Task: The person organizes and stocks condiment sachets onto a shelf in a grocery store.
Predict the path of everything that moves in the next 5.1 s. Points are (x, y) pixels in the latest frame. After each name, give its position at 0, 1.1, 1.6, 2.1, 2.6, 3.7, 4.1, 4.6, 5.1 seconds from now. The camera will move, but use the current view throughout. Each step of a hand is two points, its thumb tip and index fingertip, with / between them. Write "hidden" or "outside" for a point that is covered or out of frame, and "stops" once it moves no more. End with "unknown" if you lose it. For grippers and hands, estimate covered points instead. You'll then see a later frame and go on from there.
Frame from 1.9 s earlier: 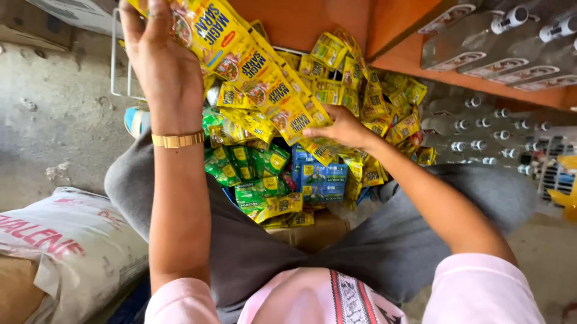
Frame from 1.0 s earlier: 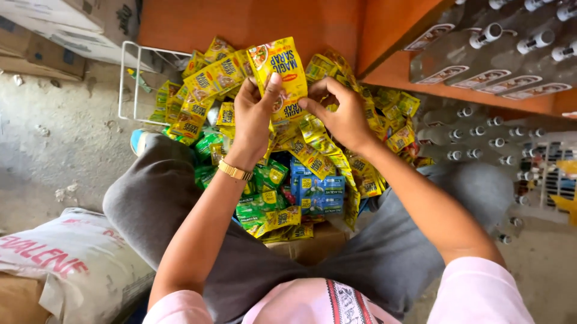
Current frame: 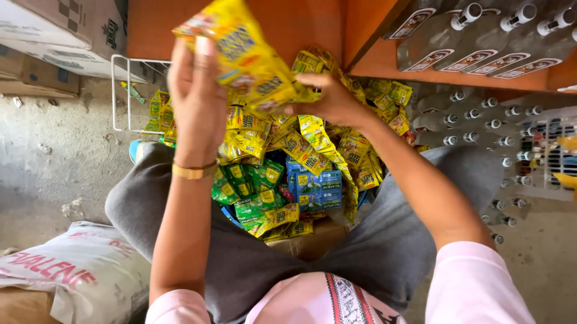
yellow Magic Sarap sachet strip: (248, 67) (272, 102) (295, 108) (300, 111) (295, 109) (222, 85) (199, 85) (265, 115) (300, 124)
left hand: (204, 45)/(207, 17) (193, 94)/(142, 66) (282, 132)/(291, 98) (277, 118)/(280, 97) (291, 126)/(287, 76) (201, 68)/(200, 57) (146, 49)/(146, 38) (215, 107)/(193, 98) (282, 143)/(288, 96)
right hand: (285, 113)/(285, 88) (293, 120)/(284, 106) (295, 111)/(289, 101) (300, 111)/(303, 91) (297, 109)/(300, 97) (288, 135)/(292, 88) (292, 144)/(288, 133) (303, 125)/(291, 120) (301, 113)/(293, 115)

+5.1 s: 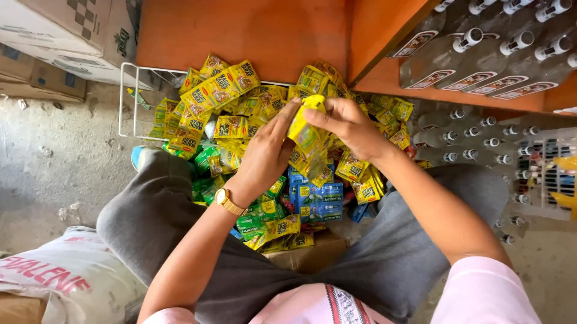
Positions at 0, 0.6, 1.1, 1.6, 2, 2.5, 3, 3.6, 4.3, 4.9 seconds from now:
yellow Magic Sarap sachet strip: (308, 128) (328, 112) (298, 133) (314, 86) (288, 107) (306, 96) (326, 100) (319, 115) (332, 64) outside
left hand: (288, 146)/(298, 99) (292, 142)/(294, 128) (276, 136)/(287, 109) (287, 143)/(286, 134) (268, 123)/(264, 108) (293, 103)/(265, 79) (326, 126)/(321, 100) (326, 138)/(325, 119) (330, 119)/(328, 102) outside
right hand: (310, 117)/(301, 119) (367, 50)/(334, 55) (324, 104)/(321, 112) (357, 63)/(346, 69) (304, 121)/(295, 81) (291, 113)/(293, 86) (322, 79)/(309, 36) (323, 72)/(308, 48) (342, 4)/outside unknown

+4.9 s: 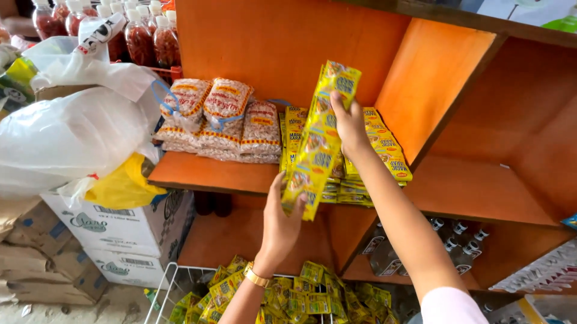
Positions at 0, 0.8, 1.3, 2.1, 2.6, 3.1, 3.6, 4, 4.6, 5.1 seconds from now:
yellow Magic Sarap sachet strip: (320, 140) (301, 140) (309, 144) (304, 150) (297, 147) (291, 135) (289, 141) (291, 152) hidden hidden
yellow Magic Sarap sachet strip: hidden hidden hidden hidden hidden hidden hidden hidden outside (348, 312)
left hand: (305, 197)/(286, 174) (305, 164)/(281, 145) (305, 159)/(289, 142) (279, 119)/(276, 128) (284, 130)/(276, 130) (301, 148)/(280, 136) (295, 156)/(273, 143) (285, 162)/(262, 145) (270, 302)/(272, 288) outside
right hand: (334, 92)/(328, 92) (294, 98)/(300, 96) (288, 110)/(296, 101) (281, 114)/(283, 120) (281, 107)/(282, 112) (279, 114)/(281, 116) (276, 119)/(283, 115) (276, 105)/(288, 90) (301, 294)/(296, 285) outside

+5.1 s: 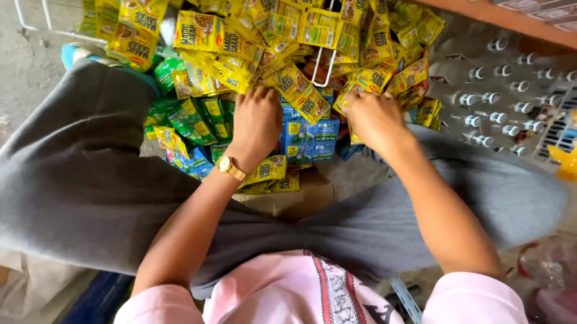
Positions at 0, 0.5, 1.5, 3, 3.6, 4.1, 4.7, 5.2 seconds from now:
yellow Magic Sarap sachet strip: (365, 86) (366, 86) (377, 189) hidden (484, 222) (241, 56) (279, 82) (325, 61)
left hand: (278, 106)/(279, 97) (283, 133)/(289, 118) (340, 158)/(355, 101) (347, 319)/(347, 252) (323, 189)/(322, 168) unknown
right hand: (343, 112)/(352, 107) (375, 86)/(376, 86) (394, 125)/(379, 127) unknown

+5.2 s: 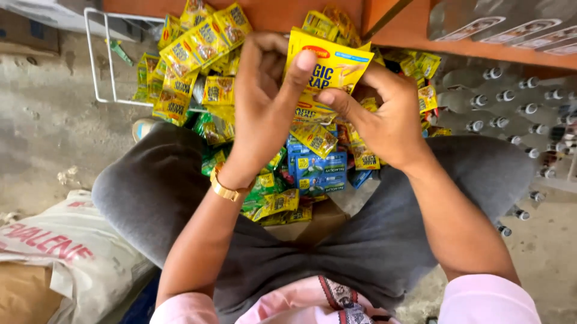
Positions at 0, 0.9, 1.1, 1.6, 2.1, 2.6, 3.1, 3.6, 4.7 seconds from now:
yellow Magic Sarap sachet strip: (323, 79) (426, 33) (438, 37) (270, 87) (295, 97) (298, 53) hidden outside hidden
left hand: (307, 59)/(294, 55) (314, 85)/(310, 70) (306, 80)/(299, 63) (190, 22)/(193, 3) (261, 87)/(270, 67) (289, 62)/(279, 20) unknown
right hand: (323, 97)/(330, 75) (499, 32)/(486, 25) (479, 67)/(481, 34) (329, 156)/(312, 132) (285, 110)/(289, 60) (306, 28)/outside unknown

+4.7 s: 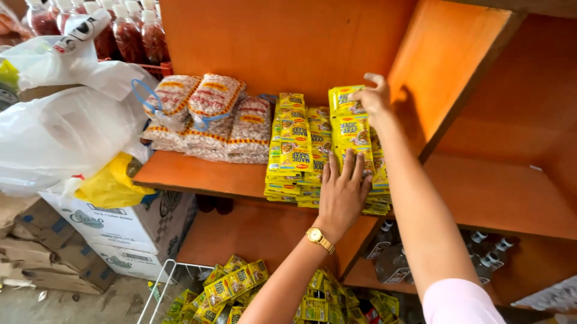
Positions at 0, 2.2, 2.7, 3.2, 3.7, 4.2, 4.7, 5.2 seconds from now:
yellow Magic Sarap sachet strip: (350, 131) (353, 182) hidden hidden hidden hidden hidden hidden
yellow Magic Sarap sachet strip: hidden hidden hidden (288, 295) (291, 289) (279, 266) (266, 259) (311, 259)
left hand: (369, 177)/(359, 153) (341, 194)/(325, 151) (306, 291)/(306, 285) (255, 321)/(260, 308) (272, 286)/(264, 285) (292, 274)/(296, 277) (273, 265)/(276, 259) (273, 284)/(277, 287)

